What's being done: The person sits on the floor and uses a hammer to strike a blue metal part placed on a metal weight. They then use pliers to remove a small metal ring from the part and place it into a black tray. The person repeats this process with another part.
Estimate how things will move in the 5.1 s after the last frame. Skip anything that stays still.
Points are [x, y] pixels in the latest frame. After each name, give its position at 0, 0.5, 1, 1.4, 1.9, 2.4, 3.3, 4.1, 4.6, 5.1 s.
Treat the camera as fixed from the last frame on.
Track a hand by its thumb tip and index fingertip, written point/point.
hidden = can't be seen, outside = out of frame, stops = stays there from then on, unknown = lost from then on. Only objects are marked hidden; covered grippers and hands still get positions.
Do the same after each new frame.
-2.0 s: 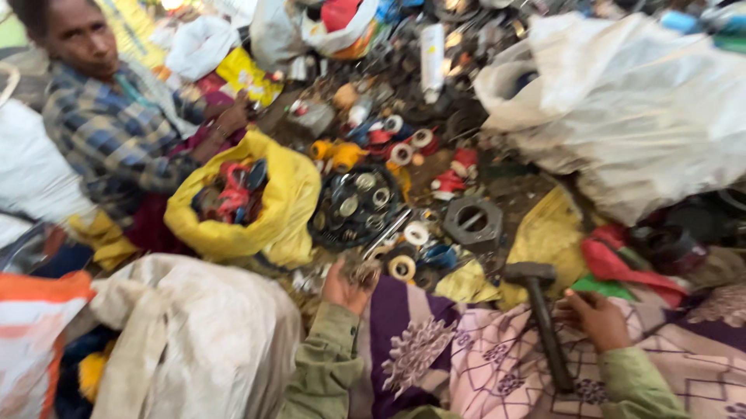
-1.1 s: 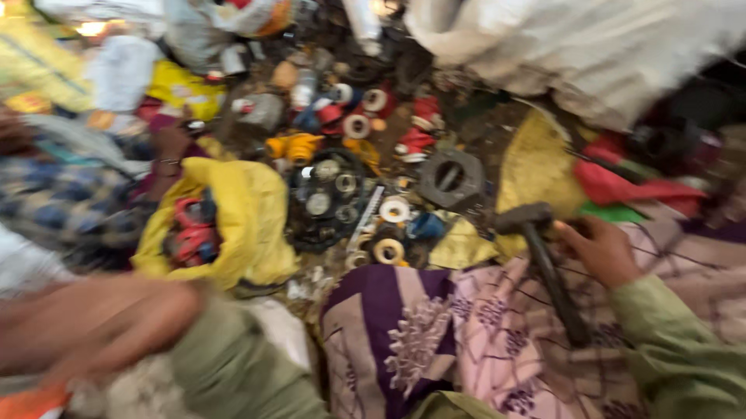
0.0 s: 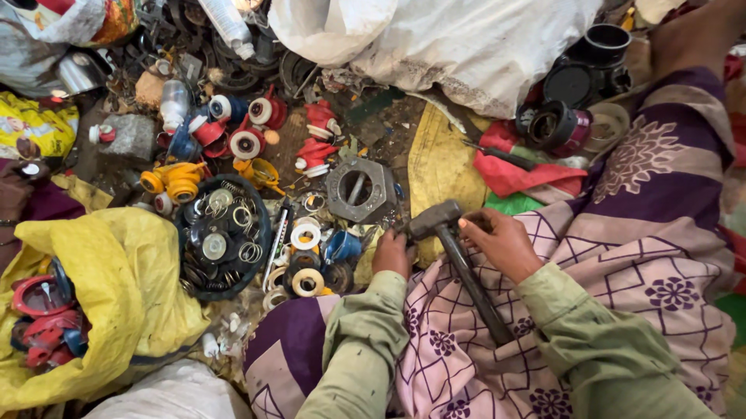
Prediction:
handful of small blue metal fragments: hidden [384, 238] [385, 242] [379, 216] [371, 182] [362, 146] [332, 167] [359, 130] [323, 205] [333, 207]
left hand: [411, 251]/[403, 239] [378, 233]/[381, 232] [379, 225]/[381, 230] [405, 200]/[398, 188] [402, 192]/[400, 197] [379, 147]/[372, 143] [327, 149]/[329, 153] [356, 109]/[360, 114] [340, 197]/[331, 200] [342, 202]/[336, 206]

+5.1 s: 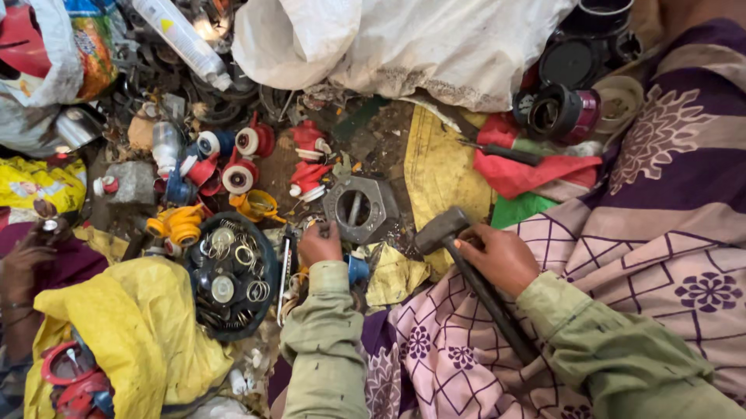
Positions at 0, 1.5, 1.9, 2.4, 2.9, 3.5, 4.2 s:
blue metal regulator part: [357, 270] [357, 270] [357, 270] [357, 270] [357, 270] [358, 269] [394, 278]
handful of small blue metal fragments: [324, 230] [322, 376] outside hidden hidden hidden hidden
left hand: [333, 225]/[327, 229] [263, 366]/[309, 339] outside/[261, 405] outside outside [351, 270]/[337, 269] [356, 267]/[372, 264]
right hand: [457, 246]/[465, 240] [459, 234]/[460, 233] [471, 224]/[482, 221] [468, 230]/[472, 225] [474, 235]/[478, 227] [478, 256]/[479, 248] [460, 266]/[456, 271]

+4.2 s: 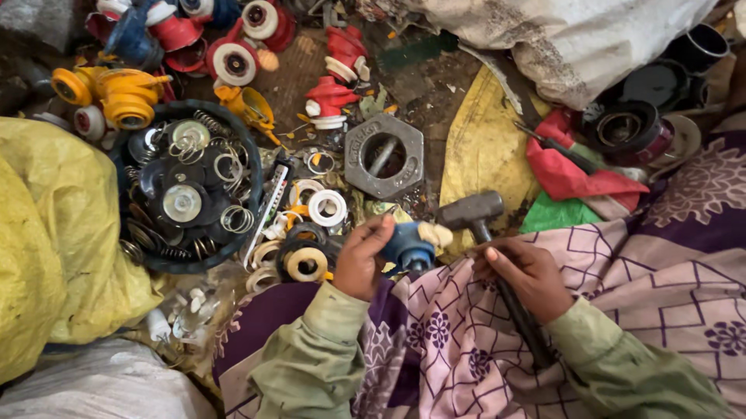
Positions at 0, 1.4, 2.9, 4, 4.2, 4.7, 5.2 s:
blue metal regulator part: [408, 244] [471, 253] [440, 251] [436, 249] [438, 248] [411, 263] [414, 258]
left hand: [387, 224]/[401, 224] [402, 248]/[438, 209] [417, 226]/[432, 234] [427, 233]/[427, 235] [429, 232]/[429, 236] [421, 228]/[420, 247] [390, 268]/[397, 254]
right hand: [494, 253]/[479, 256] [506, 251]/[513, 294] [462, 285]/[459, 290] [475, 266]/[468, 283] [479, 263]/[467, 277] [474, 264]/[469, 274] [477, 258]/[471, 269]

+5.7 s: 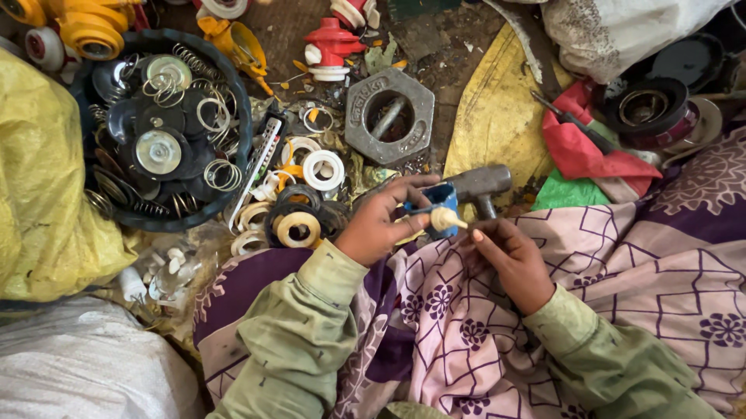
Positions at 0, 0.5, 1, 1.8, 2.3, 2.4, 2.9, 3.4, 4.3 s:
blue metal regulator part: [437, 209] [446, 219] [458, 248] [564, 225] [556, 213] [562, 208] [584, 211] [594, 204] [582, 206]
red-handled pliers: hidden hidden hidden hidden hidden hidden [397, 219] [376, 233] [391, 315]
left hand: [427, 223]/[425, 215] [454, 237]/[432, 228] [448, 225]/[433, 218] [396, 306]/[392, 301] [392, 286]/[392, 278] [388, 274]/[386, 267] [390, 231]/[366, 230] [388, 270]/[383, 206] [392, 341]/[401, 304]
right hand: [479, 235]/[471, 232] [471, 246]/[465, 218] [479, 235]/[467, 222] [621, 198]/[575, 213] [619, 185]/[572, 197] [622, 184]/[576, 195] [650, 185]/[597, 199] [661, 180]/[610, 189] [648, 177]/[596, 193]

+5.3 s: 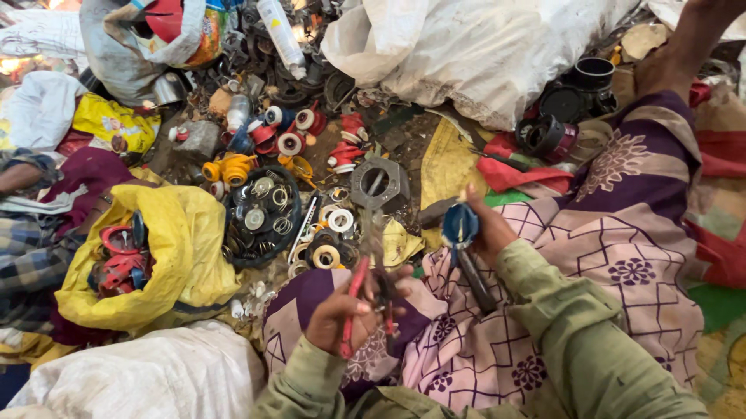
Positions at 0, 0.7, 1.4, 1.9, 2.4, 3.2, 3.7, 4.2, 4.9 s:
blue metal regulator part: [459, 223] [451, 242] [438, 248] [442, 249] [444, 248] [369, 226] [382, 223] [391, 209] [396, 221]
red-handled pliers: [371, 279] [428, 283] [411, 292] [422, 290] [419, 294] [348, 248] [358, 242] [359, 229] [367, 249]
left hand: [361, 306]/[387, 280] [432, 318]/[433, 305] [415, 337]/[401, 313] [422, 329]/[412, 309] [417, 319]/[401, 308] [355, 261]/[334, 263] [355, 247]/[343, 248] [363, 236]/[347, 249] [369, 254]/[354, 268]
right hand: [474, 188]/[455, 212] [458, 206]/[443, 224] [449, 219]/[434, 229] [462, 215]/[449, 246] [454, 221]/[446, 246] [451, 265]/[471, 250] [452, 258]/[453, 264] [453, 257]/[452, 259] [458, 248]/[453, 254]

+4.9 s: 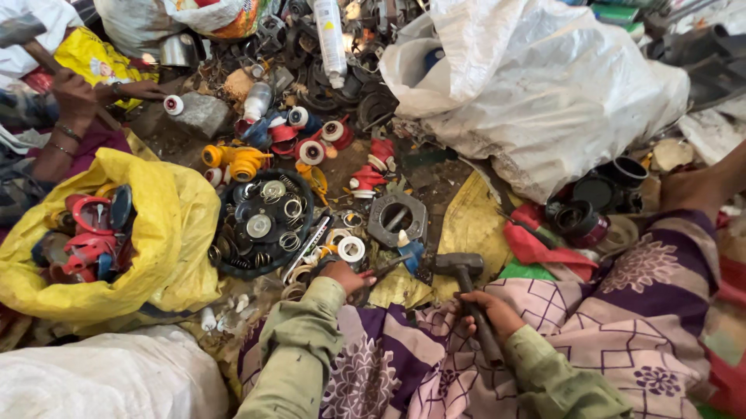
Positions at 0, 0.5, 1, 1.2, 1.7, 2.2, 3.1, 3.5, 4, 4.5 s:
hammer: [472, 300] [471, 302] [473, 308] [465, 298] [423, 268] [477, 260] [507, 255] [521, 315] [523, 295] [527, 301]
blue metal regulator part: [410, 254] [416, 255] [407, 254] [405, 257] [403, 266] [407, 256] [413, 265] [416, 238] [287, 169] [123, 203]
red-handled pliers: [373, 275] [384, 278] [383, 270] [384, 272] [384, 270] [390, 276] [391, 282] [384, 274] [288, 245] [222, 253]
left hand: [375, 281]/[353, 291] [388, 284]/[366, 289] [384, 278]/[366, 280] [384, 277]/[369, 277] [381, 283]/[368, 279] [384, 284]/[372, 282] [389, 292]/[373, 286] [389, 280]/[371, 286] [293, 251]/[301, 261] [226, 244]/[240, 241]
right hand: [468, 298]/[462, 302] [469, 310]/[465, 307] [475, 317]/[478, 325] [464, 320]/[470, 305] [445, 295]/[444, 258] [459, 292]/[469, 269] [496, 296]/[512, 271] [515, 331]/[523, 309] [494, 302]/[500, 286] [495, 302]/[503, 295]

